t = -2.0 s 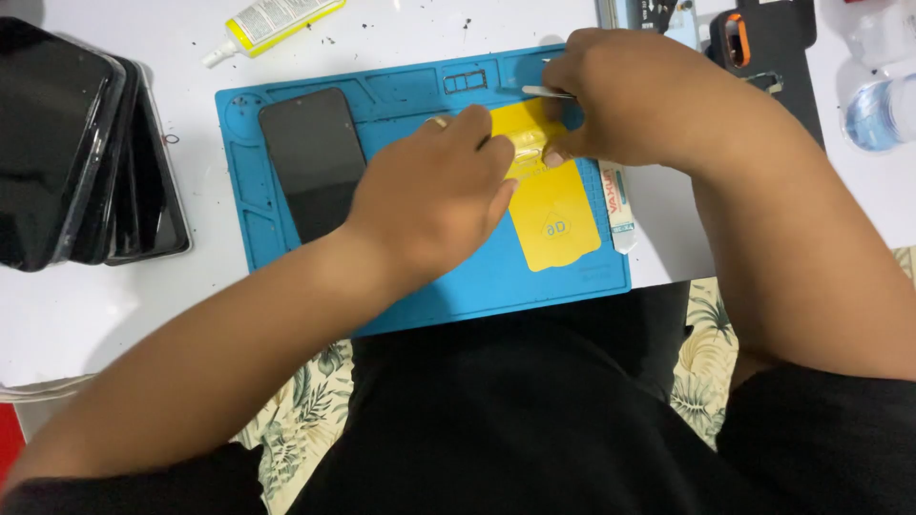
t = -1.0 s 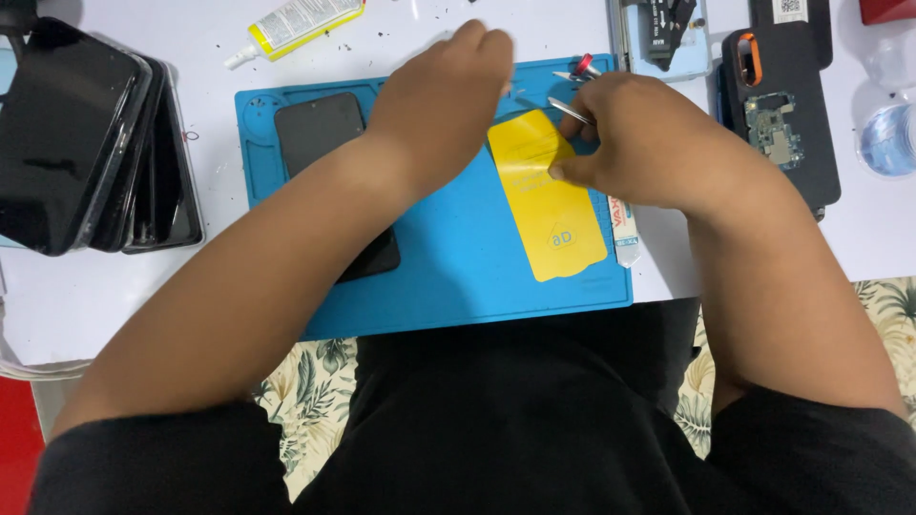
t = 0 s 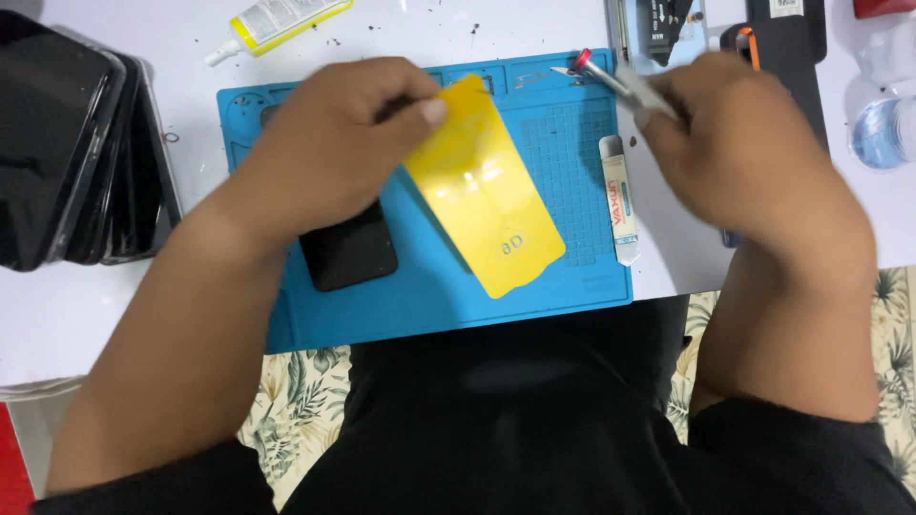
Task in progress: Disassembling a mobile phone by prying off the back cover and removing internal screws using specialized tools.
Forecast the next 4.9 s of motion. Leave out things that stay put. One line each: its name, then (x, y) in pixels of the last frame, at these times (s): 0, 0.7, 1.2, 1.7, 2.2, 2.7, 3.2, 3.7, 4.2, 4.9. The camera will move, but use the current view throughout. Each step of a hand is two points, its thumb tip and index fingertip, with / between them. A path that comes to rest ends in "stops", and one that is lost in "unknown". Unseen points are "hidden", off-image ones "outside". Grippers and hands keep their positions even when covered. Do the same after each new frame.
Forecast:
yellow plastic sheet: (482, 189) (474, 207) (558, 149) (607, 149) (672, 100) (631, 27) (577, 41) (554, 75) (530, 95) (533, 82)
dark Oppo phone: (343, 236) (343, 236) (340, 185) (336, 182) (400, 185) (458, 141) (418, 136) stops
dark Oppo back cover: hidden hidden hidden hidden hidden (460, 143) (420, 139) (414, 132) stops
left hand: (436, 104)/(437, 124) (437, 134)/(443, 147) (412, 194)/(271, 127) (380, 201)/(260, 119) (430, 197)/(396, 90) (428, 117)/(503, 108) (417, 113)/(470, 107) (411, 115)/(461, 108) (408, 113)/(448, 90) (414, 115)/(459, 101)
right hand: (640, 108)/(679, 143) (522, 201)/(533, 107) (571, 140)/(593, 88) (628, 144)/(658, 81) (699, 104)/(751, 43) outside (575, 10)/outside (499, 88)/(496, 110) (482, 107)/(472, 118) (478, 88)/(478, 107)

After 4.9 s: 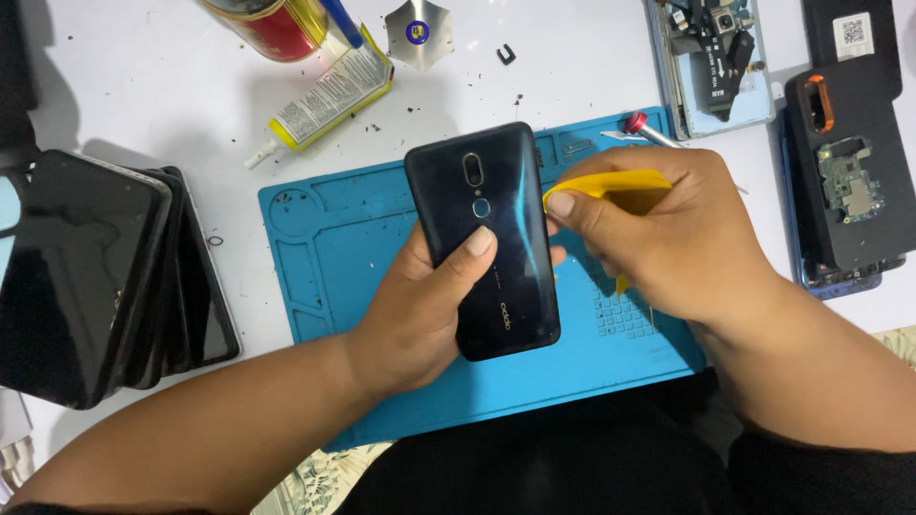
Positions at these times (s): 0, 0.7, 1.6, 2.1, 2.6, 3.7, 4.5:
yellow plastic sheet: (613, 189) (631, 167) (636, 175) (634, 175) (625, 181) (618, 189) (635, 170)
dark Oppo phone: (487, 240) (499, 268) (498, 276) (504, 282) (506, 291) (514, 316) (431, 176)
dark Oppo back cover: (487, 240) (499, 268) (498, 276) (504, 282) (506, 291) (514, 316) (431, 176)
left hand: (488, 237)/(522, 198) (508, 260)/(547, 234) (506, 268)/(545, 245) (513, 276)/(553, 264) (462, 239)/(561, 275) (457, 232)/(573, 271) (442, 211)/(453, 133)
right hand: (552, 197)/(549, 211) (569, 165)/(568, 174) (571, 168)/(569, 181) (579, 167)/(565, 178) (568, 182)/(563, 203) (555, 227)/(557, 217) (562, 173)/(598, 207)

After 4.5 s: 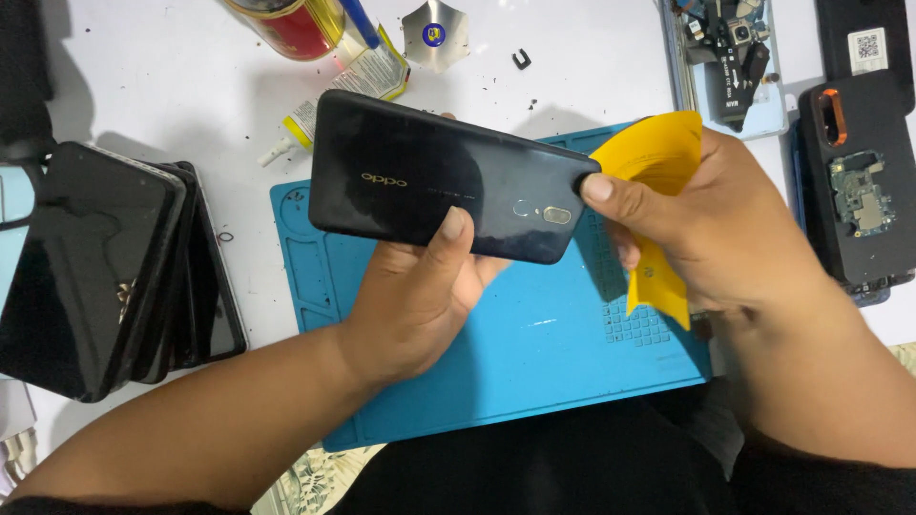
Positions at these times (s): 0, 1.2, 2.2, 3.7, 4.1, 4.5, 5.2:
yellow plastic sheet: (654, 179) (623, 226) (617, 225) (609, 206) (633, 189) (640, 182) (634, 218)
dark Oppo phone: (449, 179) (468, 207) (480, 220) (492, 240) (506, 282) (508, 285) (525, 324)
dark Oppo back cover: (449, 179) (468, 207) (480, 220) (492, 240) (506, 282) (508, 285) (525, 324)
left hand: (461, 215)/(472, 137) (486, 225)/(505, 199) (499, 237)/(519, 218) (502, 248)/(545, 214) (524, 286)/(568, 305) (473, 245)/(564, 323) (488, 256)/(564, 377)
right hand: (581, 180)/(615, 214) (579, 236)/(577, 265) (569, 234)/(570, 254) (560, 204)/(559, 232) (579, 180)/(578, 205) (591, 169)/(582, 199) (585, 217)/(589, 241)

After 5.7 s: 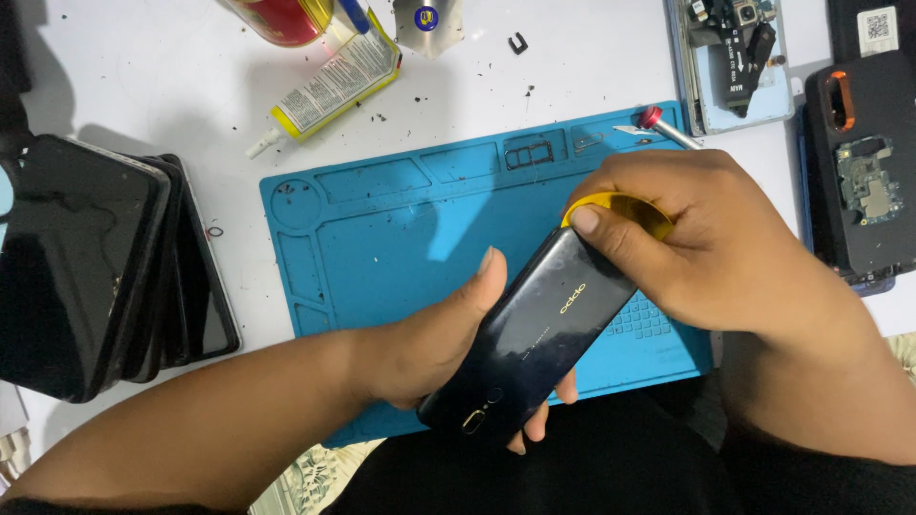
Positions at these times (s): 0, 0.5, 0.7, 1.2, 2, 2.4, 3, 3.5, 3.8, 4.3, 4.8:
yellow plastic sheet: (625, 212) (773, 97) (718, 125) (610, 204) (634, 179) (635, 178) (661, 162) (662, 156) (667, 154) (686, 185) (705, 178)
dark Oppo phone: (527, 336) (557, 190) (491, 147) (448, 167) (503, 218) (501, 241) (512, 257) (518, 264) (519, 266) (530, 281) (548, 306)
dark Oppo back cover: (527, 336) (557, 190) (491, 147) (448, 167) (503, 218) (501, 241) (512, 257) (518, 264) (519, 266) (529, 284) (527, 307)
left hand: (491, 251)/(571, 401) (343, 199)/(527, 202) (440, 213)/(474, 206) (426, 183)/(468, 132) (510, 242)/(532, 196) (511, 259)/(547, 233) (478, 234)/(564, 288) (465, 226)/(569, 279) (462, 220)/(567, 287) (468, 210)/(577, 276) (492, 231)/(587, 307)
right hand: (580, 212)/(573, 228) (695, 100)/(694, 121) (639, 137)/(642, 150) (563, 221)/(552, 243) (571, 184)/(578, 218) (572, 180)/(581, 217) (597, 156)/(602, 190) (606, 147)/(599, 168) (607, 147)/(602, 164) (623, 161)/(622, 191) (637, 185)/(616, 164)

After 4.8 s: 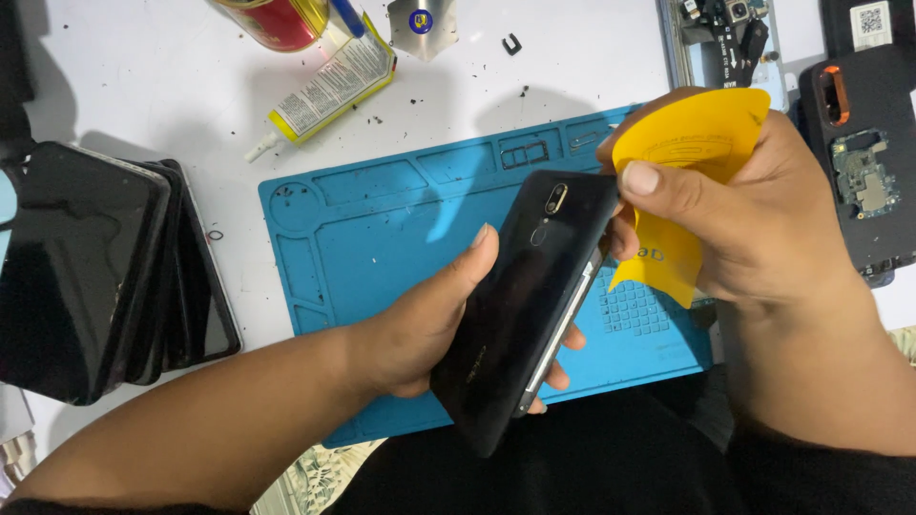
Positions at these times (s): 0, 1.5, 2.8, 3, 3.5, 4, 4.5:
yellow plastic sheet: (680, 172) (765, 148) (577, 248) stops
dark Oppo phone: (541, 303) (532, 266) (499, 238) (497, 243) (503, 240) (509, 225) (508, 231)
dark Oppo back cover: (521, 305) (470, 272) (433, 261) (437, 267) (439, 265) stops
metal tweezers: hidden (735, 283) (735, 283) (714, 231) hidden hidden (542, 163)
left hand: (486, 230)/(582, 305) (495, 302)/(526, 205) (451, 296)/(482, 176) (453, 304)/(485, 184) (452, 301)/(488, 178) (451, 283)/(496, 175) (446, 280)/(494, 187)
right hand: (624, 181)/(604, 162) (801, 63)/(799, 27) (730, 245)/(734, 213) (741, 248)/(745, 199) (749, 108)/(706, 108) (625, 138)/(614, 110) (556, 191)/(583, 179)

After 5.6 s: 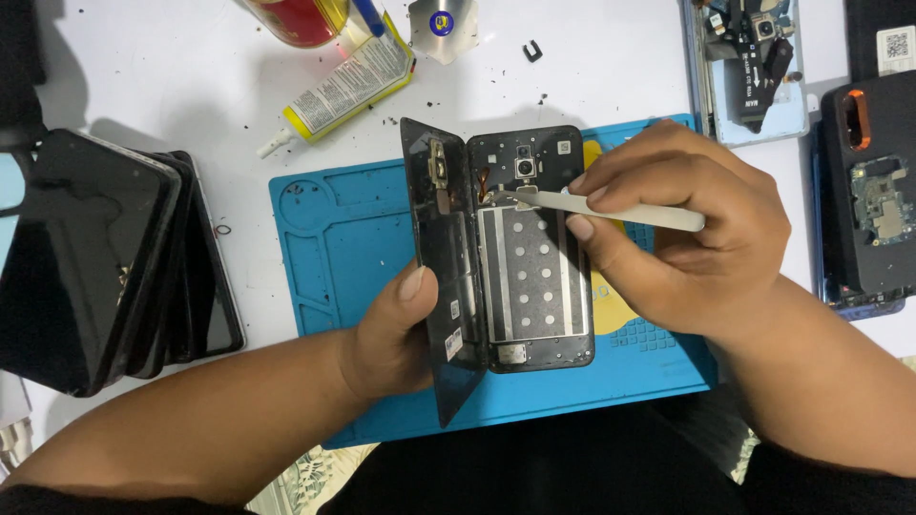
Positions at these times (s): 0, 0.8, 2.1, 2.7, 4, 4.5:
dark Oppo phone: (532, 249) (534, 250) (564, 343) (558, 320) (557, 381) (561, 382)
dark Oppo back cover: (445, 266) (450, 272) (528, 323) (544, 298) (666, 148) (582, 218)
metal tweezers: (613, 209) (635, 177) (643, 193) (695, 157) hidden (604, 97)
left hand: (429, 278)/(540, 225) (440, 291)/(541, 220) (492, 263)/(605, 290) (514, 250)/(577, 272) (547, 382)/(558, 349) (551, 373)/(558, 357)
right hand: (574, 212)/(600, 208) (604, 185)/(652, 160) (591, 224)/(572, 226) (631, 192)/(612, 184) (739, 19)/(761, 74) (572, 109)/(585, 76)

